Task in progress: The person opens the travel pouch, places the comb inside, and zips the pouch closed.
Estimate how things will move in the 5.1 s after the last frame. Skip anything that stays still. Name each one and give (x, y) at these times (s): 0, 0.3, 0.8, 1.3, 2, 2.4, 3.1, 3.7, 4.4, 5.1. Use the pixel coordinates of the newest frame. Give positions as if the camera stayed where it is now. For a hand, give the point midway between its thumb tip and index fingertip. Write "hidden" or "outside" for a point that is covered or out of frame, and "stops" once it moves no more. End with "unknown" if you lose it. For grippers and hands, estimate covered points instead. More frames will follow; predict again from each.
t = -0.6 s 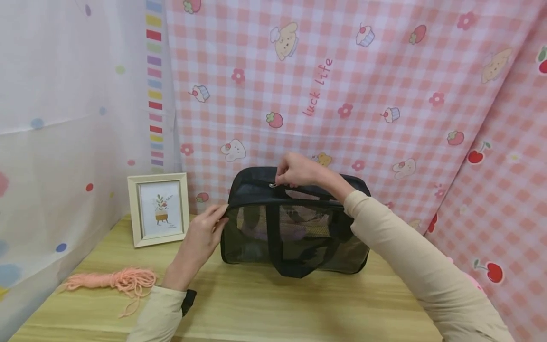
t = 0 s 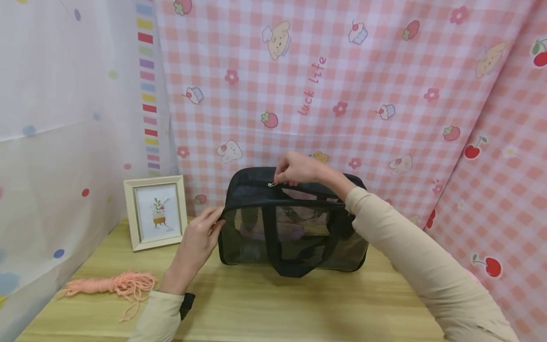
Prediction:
right hand: (273, 181) (276, 179) (282, 178) (290, 177) (293, 176) (295, 178) (300, 179) (307, 177) (309, 177) (324, 178)

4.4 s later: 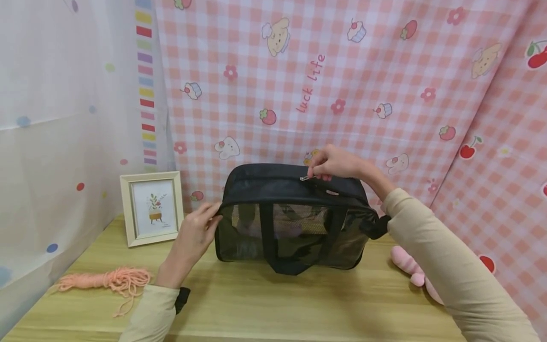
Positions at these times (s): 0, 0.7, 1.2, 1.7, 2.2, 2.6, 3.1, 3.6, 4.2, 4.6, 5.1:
right hand: (306, 174) (321, 175) (335, 179) (341, 183) (340, 185) (336, 184) (344, 181) (353, 184) (366, 189) (367, 191) (368, 194)

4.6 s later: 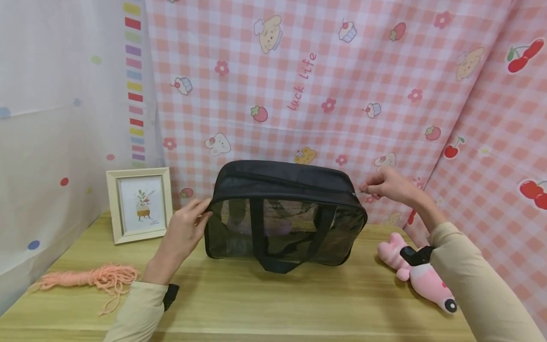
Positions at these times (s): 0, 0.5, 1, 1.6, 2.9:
right hand: (356, 189) (357, 192) (358, 192) (359, 192) (361, 216)

